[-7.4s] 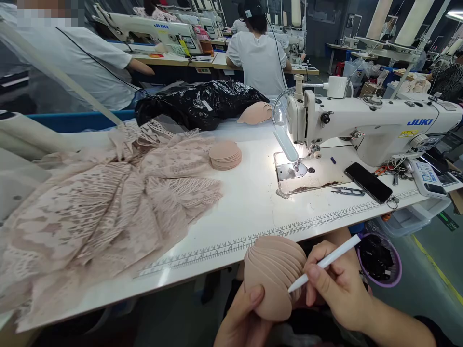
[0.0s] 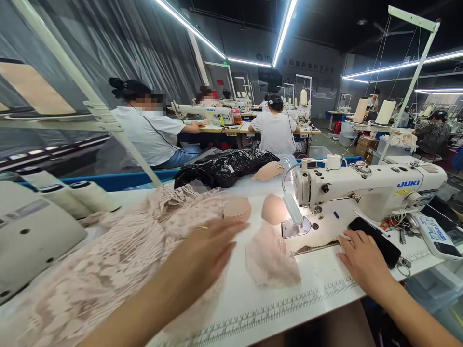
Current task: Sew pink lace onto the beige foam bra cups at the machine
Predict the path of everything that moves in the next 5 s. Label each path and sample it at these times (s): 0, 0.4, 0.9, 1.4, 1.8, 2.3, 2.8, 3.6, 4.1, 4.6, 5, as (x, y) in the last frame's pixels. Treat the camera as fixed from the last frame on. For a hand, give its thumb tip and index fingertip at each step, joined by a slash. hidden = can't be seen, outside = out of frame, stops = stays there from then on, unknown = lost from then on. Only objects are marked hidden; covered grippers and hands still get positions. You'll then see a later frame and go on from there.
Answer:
pink lace piece: (271, 256) (300, 260) (283, 298) (289, 303) (285, 302) (278, 283) (281, 278) (282, 306) (263, 238) (261, 238) (257, 238)
beige foam bra cup: (237, 206) (237, 206) (237, 206) (237, 206) (237, 206) hidden hidden (273, 311) (270, 246) stops
left hand: (228, 243)/(247, 228) (296, 239)/(290, 250) unknown
right hand: (342, 247)/(339, 242) (297, 282)/(304, 244) (292, 274)/(294, 264) (293, 270)/(295, 277) (309, 256)/(309, 266) (296, 241)/(303, 250) (298, 240)/(302, 247) (296, 288)/(288, 293) (295, 252)/(290, 260) (308, 248)/(301, 256) (308, 248)/(299, 256)

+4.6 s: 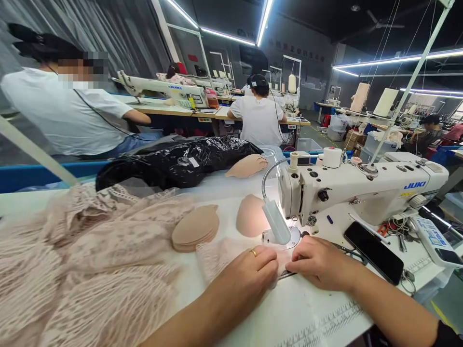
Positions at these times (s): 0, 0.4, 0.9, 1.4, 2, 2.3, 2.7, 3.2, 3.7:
pink lace piece: (235, 258) (230, 259) (231, 251) (232, 248) (224, 261) (243, 308) (261, 346) (257, 346) (304, 335)
beige foam bra cup: (250, 260) (247, 257) hidden hidden hidden (253, 321) outside outside outside
left hand: (264, 269)/(266, 289) (271, 267)/(284, 268) (277, 256)/(287, 259) (280, 247)/(291, 249) (265, 270)/(281, 268) unknown
right hand: (299, 265)/(289, 276) (298, 267)/(288, 277) (300, 256)/(289, 258) (301, 249)/(291, 252) (284, 262)/(281, 249) (268, 320)/(279, 264) outside/(306, 301) outside/(311, 301) (302, 302)/(293, 301)

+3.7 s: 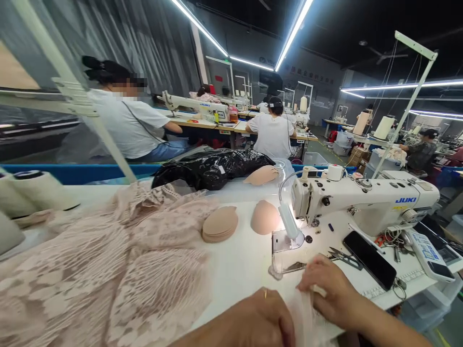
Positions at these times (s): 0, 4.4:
pink lace piece: (304, 315) (296, 266)
beige foam bra cup: (300, 323) (296, 269)
left hand: outside/(281, 344) (281, 281)/(286, 274)
right hand: (303, 292)/(296, 290) (306, 252)/(298, 259)

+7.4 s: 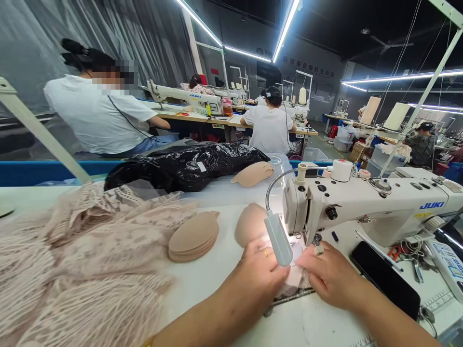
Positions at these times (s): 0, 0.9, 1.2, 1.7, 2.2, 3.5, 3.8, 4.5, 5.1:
pink lace piece: (291, 268) (274, 240) (264, 238) (262, 228) stops
pink lace piece: (119, 310) (119, 310) (119, 310) outside outside (244, 312) (248, 340) outside (246, 264)
beige foam bra cup: (194, 231) (194, 231) (194, 231) (194, 231) (194, 231) (231, 229) (243, 298) outside (259, 274)
left hand: (273, 277)/(285, 281) (277, 253)/(283, 267) (271, 300)/(277, 286) outside (194, 312)/(196, 343) (230, 230)/(226, 218) (247, 310)/(237, 295) outside (252, 299)/(271, 305)
right hand: (313, 269)/(302, 274) (310, 269)/(297, 272) (310, 267)/(298, 274) (296, 295)/(277, 304) (273, 333)/(252, 340) (280, 269)/(287, 278) (292, 279)/(288, 284) outside (289, 278)/(288, 290)

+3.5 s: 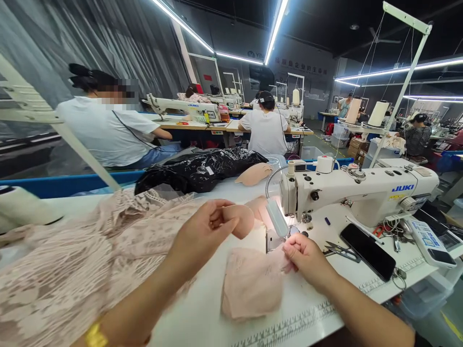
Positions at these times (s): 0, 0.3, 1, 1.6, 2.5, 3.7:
pink lace piece: (253, 281) (256, 299) (264, 303) (252, 248) (250, 251) (272, 249)
beige foam bra cup: (237, 220) (251, 268) (259, 304) (263, 255) hidden (279, 254)
left hand: (237, 218)/(233, 210) (254, 266)/(247, 263) (250, 299)/(253, 304) (259, 272)/(274, 276) (275, 255)/(280, 259) (274, 242)/(283, 248)
right hand: (278, 244)/(285, 254) (287, 248)/(285, 257) (284, 290)/(264, 289) (288, 256)/(287, 266) (300, 251)/(289, 254) (305, 251)/(295, 254)

